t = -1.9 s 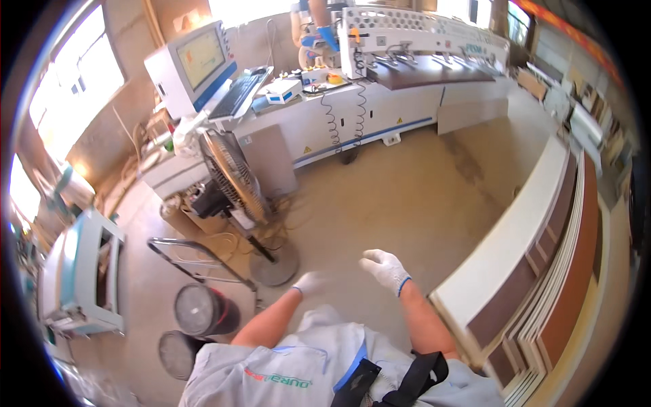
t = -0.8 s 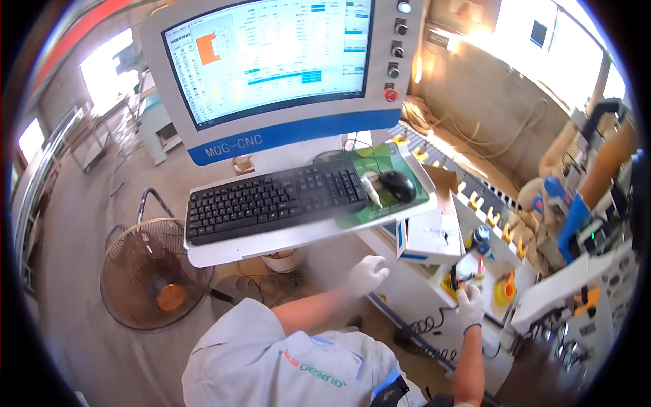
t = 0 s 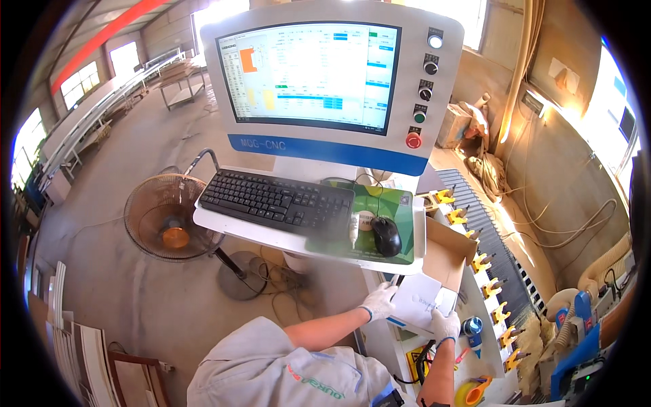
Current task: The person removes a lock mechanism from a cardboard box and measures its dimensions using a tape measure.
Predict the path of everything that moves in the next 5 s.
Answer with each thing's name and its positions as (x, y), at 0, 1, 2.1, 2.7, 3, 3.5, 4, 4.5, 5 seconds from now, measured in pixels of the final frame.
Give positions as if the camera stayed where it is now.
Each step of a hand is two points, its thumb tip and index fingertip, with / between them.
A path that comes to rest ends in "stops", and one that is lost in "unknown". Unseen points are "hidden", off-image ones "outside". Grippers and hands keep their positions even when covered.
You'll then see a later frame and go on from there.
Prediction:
cardboard box with hinged lid: (427, 288) (429, 276) (430, 279) (434, 273) (434, 275) (434, 279) (437, 275) (445, 278) (445, 288)
small white inner box: (423, 301) (406, 319) (412, 310) (419, 297) (420, 302) (416, 302) (428, 292) (439, 283) (427, 299)
left hand: (393, 302)/(396, 288) (378, 324)/(389, 325) (400, 299)/(393, 283) (403, 295)/(395, 287) (401, 293)/(393, 292) (401, 287)/(395, 290) (404, 293)/(399, 284) (397, 302)/(396, 286) (406, 275)/(411, 283)
right hand: (434, 309)/(443, 312) (434, 292)/(441, 280) (428, 335)/(441, 324) (424, 300)/(448, 296) (436, 300)/(441, 311) (419, 303)/(426, 308) (437, 305)/(436, 305) (452, 291)/(452, 293) (434, 323)/(440, 331)

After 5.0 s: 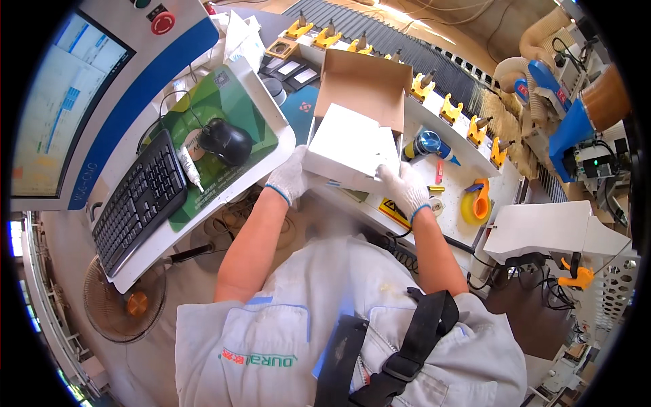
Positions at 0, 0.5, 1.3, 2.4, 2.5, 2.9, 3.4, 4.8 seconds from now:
small white inner box: (351, 149) (334, 172) (340, 197) (469, 194) (475, 193) stops
blue lock mechanism in clear plastic bag: hidden hidden hidden (370, 157) (361, 159) (356, 154) (343, 149) (203, 246)
blue and grey tape measure: (435, 205) (435, 205) (435, 205) (435, 205) (435, 205) (428, 206) (433, 207) (254, 289)
left hand: (308, 141)/(322, 142) (302, 181)/(304, 165) (300, 208)/(304, 196) (370, 165)/(368, 159) (361, 167)/(353, 153) (351, 164)/(350, 143) (345, 150)/(348, 129) (194, 264)/(197, 233)
right hand: (380, 169)/(395, 167) (372, 204)/(383, 182) (382, 233)/(391, 202) (487, 224)/(495, 222) (484, 224)/(495, 220) (417, 215)/(434, 203) (432, 209)/(432, 202) (250, 279)/(251, 269)

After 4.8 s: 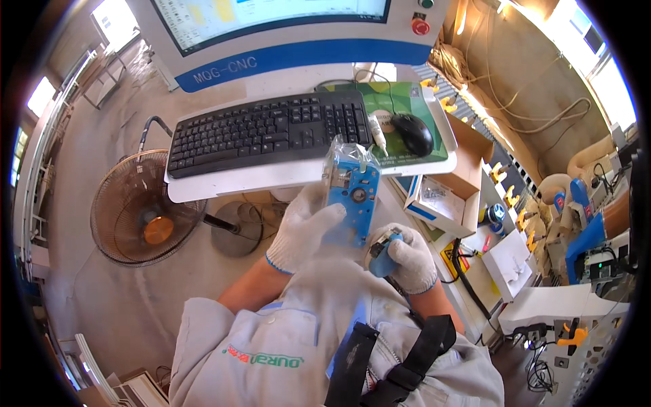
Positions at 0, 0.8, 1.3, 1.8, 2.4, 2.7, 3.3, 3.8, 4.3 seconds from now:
blue lock mechanism in clear plastic bag: (351, 198) (339, 255) (323, 226) (331, 184) (350, 185) (351, 183) (326, 191) (319, 202) (318, 200)
blue and grey tape measure: (384, 256) (385, 271) (400, 280) (377, 284) (379, 272) (378, 279) (374, 290) (365, 283) (401, 283)
left hand: (339, 209)/(342, 186) (329, 259)/(340, 232) (310, 226)/(321, 199) (298, 184)/(332, 162) (355, 203)/(362, 173) (359, 190)/(365, 168) (331, 180)/(328, 165) (306, 183)/(319, 171) (253, 142)/(281, 148)
right hand: (389, 246)/(377, 242) (376, 261)/(368, 251) (383, 260)/(378, 265) (368, 263)/(364, 266) (369, 235)/(360, 253) (364, 239)/(359, 254) (364, 246)/(359, 257) (368, 250)/(367, 245) (381, 242)/(375, 244)

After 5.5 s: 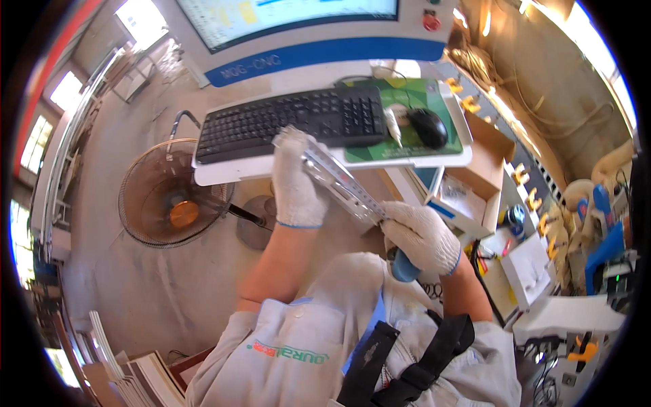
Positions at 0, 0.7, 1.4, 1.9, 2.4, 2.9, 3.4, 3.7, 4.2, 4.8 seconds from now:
blue lock mechanism in clear plastic bag: (332, 178) (338, 184) (334, 186) (325, 189) (307, 179) (310, 185) (312, 194) stops
blue and grey tape measure: (404, 265) (409, 270) (400, 276) (389, 278) (355, 285) (413, 230) (412, 216) (405, 217) stops
left hand: (294, 131)/(301, 136) (311, 140)/(308, 132) (303, 141)/(304, 135) (291, 149)/(294, 140) (319, 180)/(305, 144) (313, 194)/(318, 158) (279, 154)/(326, 166) (283, 152)/(328, 168) stops
right hand: (390, 224)/(377, 217) (393, 236)/(382, 235) (383, 240)/(377, 246) (375, 246)/(370, 258) (347, 247)/(340, 259) (384, 186)/(380, 189) (376, 174)/(374, 165) (373, 174)/(369, 165) stops

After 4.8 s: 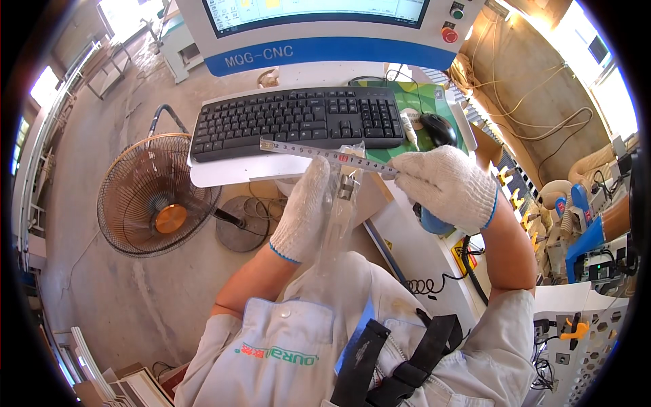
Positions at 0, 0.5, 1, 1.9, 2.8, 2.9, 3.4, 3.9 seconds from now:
blue lock mechanism in clear plastic bag: (342, 200) (342, 203) (342, 199) (339, 200) (315, 181) (322, 179) (331, 200) (331, 208)
blue and grey tape measure: (435, 220) (435, 222) (433, 222) (431, 222) (427, 269) (421, 259) (425, 244) (425, 240)
left hand: (314, 153)/(350, 164) (312, 154)/(351, 171) (332, 159)/(360, 162) (316, 152)/(354, 163) (352, 201)/(299, 147) (354, 201)/(310, 148) (349, 203)/(330, 164) (347, 204)/(335, 172)
right hand: (405, 177)/(396, 170) (406, 182)/(400, 174) (405, 185)/(398, 177) (401, 184)/(391, 173) (396, 215)/(369, 193) (396, 212)/(370, 187) (397, 195)/(378, 180) (397, 193)/(379, 179)

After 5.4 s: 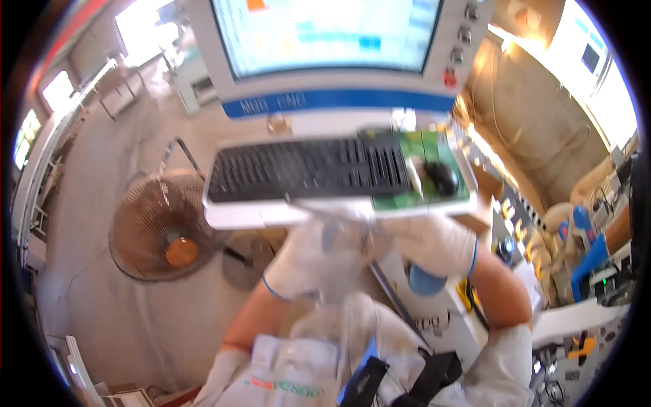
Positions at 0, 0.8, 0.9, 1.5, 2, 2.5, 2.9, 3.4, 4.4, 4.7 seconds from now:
blue lock mechanism in clear plastic bag: (341, 252) (332, 275) (332, 274) (334, 278) (330, 279) (354, 305) (369, 270) (389, 272) (379, 271) (368, 267)
blue and grey tape measure: (426, 279) (419, 289) (419, 289) (418, 291) (413, 292) (430, 303) (443, 339) (438, 349) (429, 343) (421, 336)
left hand: (356, 255)/(358, 225) (347, 274)/(347, 244) (348, 276)/(348, 244) (348, 276)/(347, 245) (342, 280)/(339, 250) (357, 311)/(369, 282) (376, 281)/(383, 253) (312, 262)/(385, 227) (335, 255)/(360, 229) (329, 247)/(350, 224)
right hand: (398, 240)/(381, 227) (391, 255)/(368, 242) (391, 257)/(369, 243) (392, 258)/(370, 245) (384, 260)/(363, 246) (403, 276)/(384, 267) (431, 303)/(415, 305) (419, 323)/(407, 323) (408, 319)/(402, 316) (400, 311)/(391, 311)

